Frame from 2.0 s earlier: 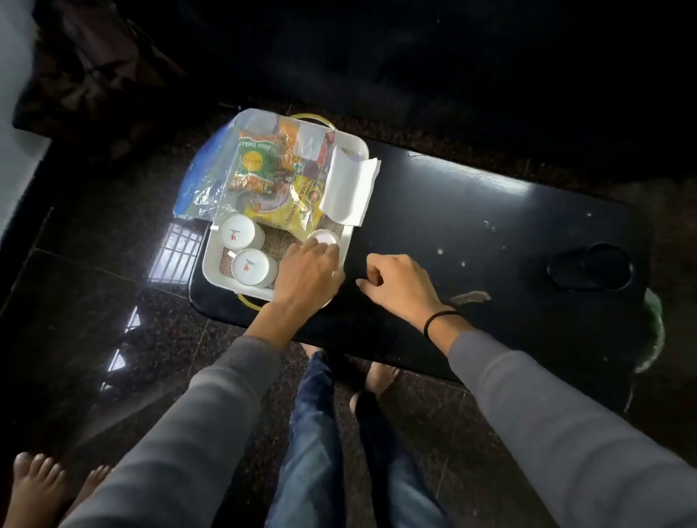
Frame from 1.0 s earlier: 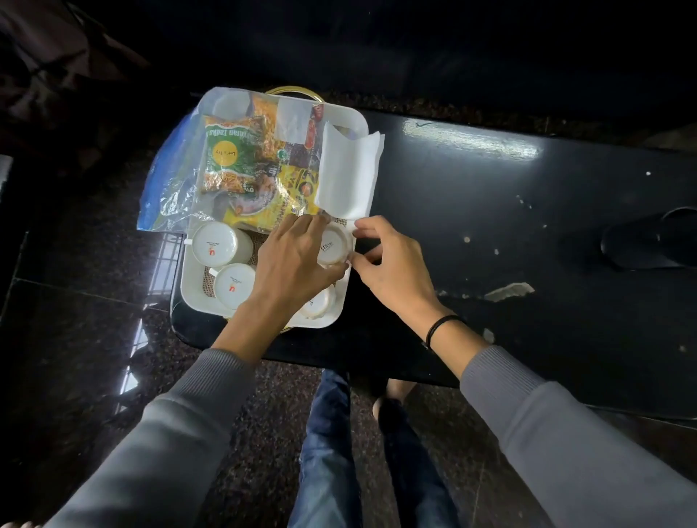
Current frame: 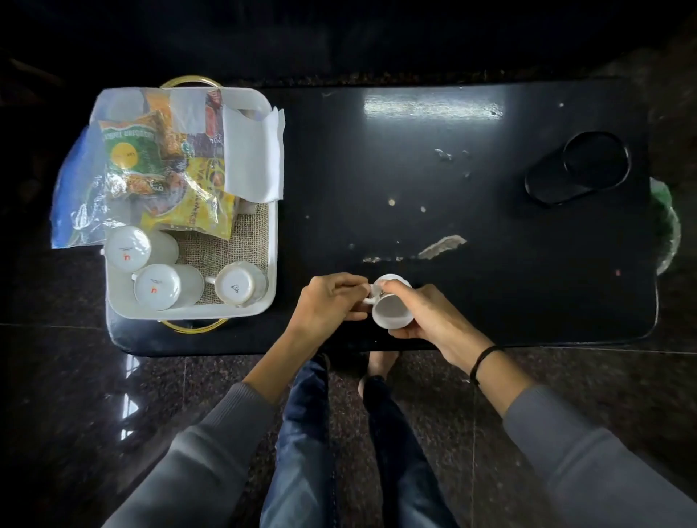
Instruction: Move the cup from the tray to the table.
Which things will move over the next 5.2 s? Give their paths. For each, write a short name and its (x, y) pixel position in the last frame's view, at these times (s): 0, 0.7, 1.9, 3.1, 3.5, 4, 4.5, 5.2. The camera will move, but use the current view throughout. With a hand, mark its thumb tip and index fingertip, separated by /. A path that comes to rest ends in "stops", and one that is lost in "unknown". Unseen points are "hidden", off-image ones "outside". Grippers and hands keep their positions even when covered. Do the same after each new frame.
small patterned white teacup: (392, 303) (377, 299) stops
small patterned white teacup: (240, 284) (240, 284) (246, 281) (462, 266) (464, 296) (455, 309) stops
left hand: (368, 288)/(370, 284) (350, 286)/(356, 291) (257, 300)/(251, 256) (412, 258)/(411, 242) (401, 274)/(406, 265) (381, 280)/(388, 267) (339, 259)/(341, 247) (195, 298)/(152, 266)
right hand: (379, 283)/(391, 299) (373, 261)/(388, 300) (258, 267)/(270, 273) (445, 268)/(470, 246) (445, 314)/(472, 278) (433, 330)/(465, 291) (389, 274)/(409, 248) (184, 295)/(193, 271)

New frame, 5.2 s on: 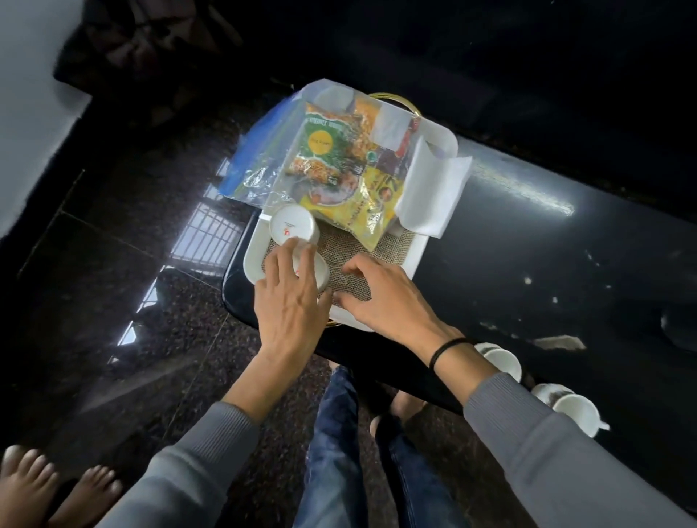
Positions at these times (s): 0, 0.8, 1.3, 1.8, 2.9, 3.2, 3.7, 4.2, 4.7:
plain white mug: (310, 270) (310, 271) (342, 276) (381, 265) (518, 321) (512, 321) stops
left hand: (328, 295)/(305, 250) (320, 297)/(306, 254) (341, 304)/(332, 250) (403, 289)/(375, 234) (517, 312)/(507, 303) (508, 306)/(510, 304) (508, 299)/(506, 301) (473, 275)/(471, 270) (326, 241)/(320, 204)
right hand: (332, 293)/(342, 271) (320, 293)/(325, 256) (341, 298)/(345, 250) (397, 299)/(389, 238) (528, 295)/(514, 313) (522, 288)/(509, 310) (536, 277)/(526, 313) (523, 262)/(540, 274) (334, 242)/(339, 236)

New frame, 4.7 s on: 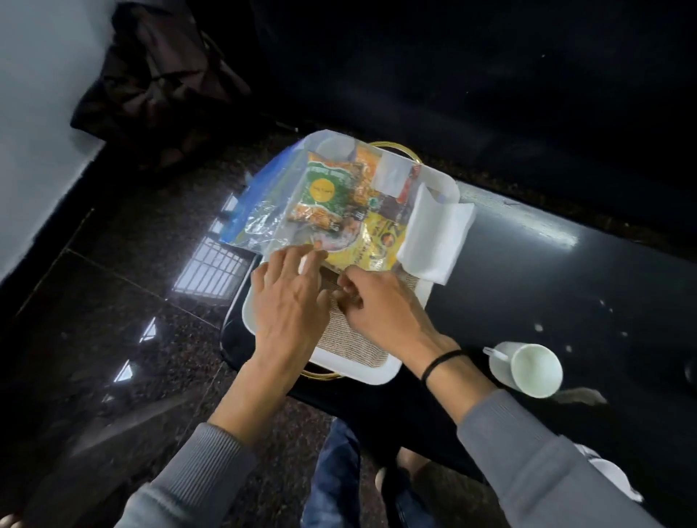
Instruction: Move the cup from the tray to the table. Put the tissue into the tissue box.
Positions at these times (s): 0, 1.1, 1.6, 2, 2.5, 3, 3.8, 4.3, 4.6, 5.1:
plain white mug: (302, 265) (376, 297) (583, 336) (689, 404) (614, 407) (613, 408) (622, 412) stops
left hand: (327, 290)/(320, 253) (410, 306)/(375, 269) (599, 326)/(574, 318) (621, 363)/(623, 366) (579, 371)/(584, 375) (573, 365)/(578, 369) (429, 256)/(431, 253) (422, 241)/(398, 223) (417, 242)/(401, 241) (433, 226)/(424, 238)
right hand: (335, 291)/(340, 285) (410, 294)/(408, 297) (647, 328)/(589, 321) (694, 408)/outside (597, 429)/(643, 397) (585, 414)/(637, 385) (460, 258)/(470, 245) (430, 245)/(436, 240) (428, 247)/(435, 245) (454, 241)/(486, 210)

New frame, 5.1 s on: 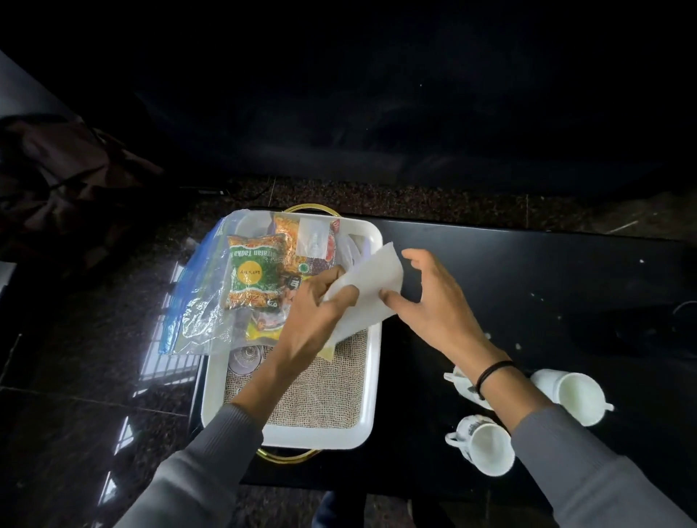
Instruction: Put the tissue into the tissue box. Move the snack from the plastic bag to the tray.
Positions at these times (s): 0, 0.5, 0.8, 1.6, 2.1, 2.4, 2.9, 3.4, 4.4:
white tissue: (364, 292) (437, 309) (502, 313) (696, 338) (631, 320) (636, 315) (652, 322) stops
clear zip bag with blue seal: (249, 285) (249, 285) (249, 285) (249, 285) (249, 285) (249, 285) (249, 285) (249, 285) (268, 285)
left hand: (356, 292)/(351, 303) (430, 292)/(431, 290) (497, 312)/(496, 303) (653, 330)/(650, 324) (649, 333)/(645, 327) (649, 334)/(643, 328) (552, 320)/(552, 313) (295, 295)/(301, 286) (210, 297)/(208, 282)
right hand: (382, 292)/(403, 252) (473, 310)/(467, 290) (557, 330)/(549, 310) outside outside outside (585, 317)/(586, 315) (319, 313)/(321, 307) (241, 294)/(252, 297)

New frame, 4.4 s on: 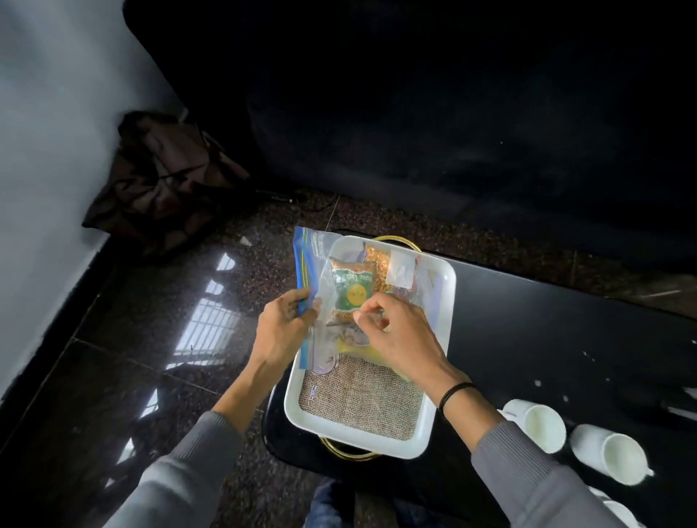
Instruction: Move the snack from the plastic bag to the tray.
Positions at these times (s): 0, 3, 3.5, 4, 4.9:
clear zip bag with blue seal: (354, 302) (446, 387) (401, 368) (375, 369) (381, 401)
green snack packet: (353, 290) hidden (415, 370) (522, 350) (411, 284)
orange and maroon mixture snack packet: (389, 269) (387, 412) (357, 386) (336, 381) (332, 413)
yellow soya chunks packet: (365, 342) (407, 315) (359, 315) (341, 324) (347, 349)
left hand: (318, 306)/(315, 292) (366, 329)/(382, 353) (334, 323)/(344, 330) (310, 332)/(315, 344) (313, 346)/(317, 349)

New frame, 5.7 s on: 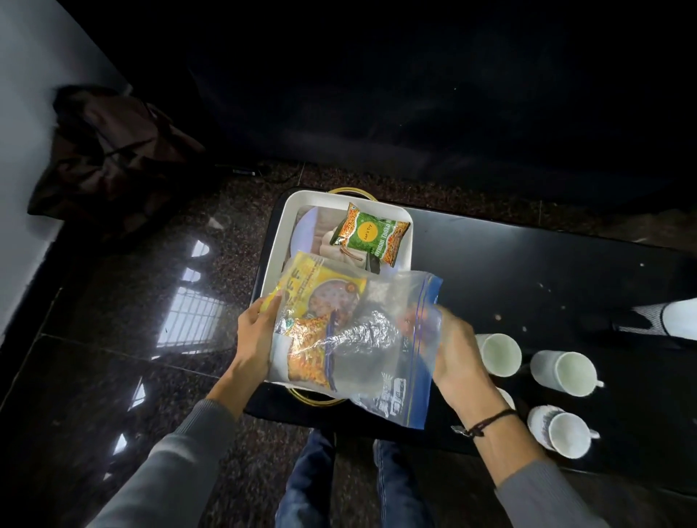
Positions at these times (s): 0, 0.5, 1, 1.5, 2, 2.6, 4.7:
clear zip bag with blue seal: (355, 337) (368, 334) (372, 340) (341, 329) (332, 368) (342, 346) (278, 326)
orange and maroon mixture snack packet: (311, 348) (353, 331) (394, 315) (471, 291) (375, 271) (362, 267) (362, 267)
yellow soya chunks packet: (322, 291) (328, 288) (333, 297) (290, 300) (276, 329) (294, 322) (370, 334)
left hand: (282, 295)/(289, 303) (290, 293)/(299, 297) (301, 295)/(313, 302) (260, 295)/(265, 298) (249, 323)/(238, 326) (261, 323)/(256, 325) (274, 297)/(291, 302)

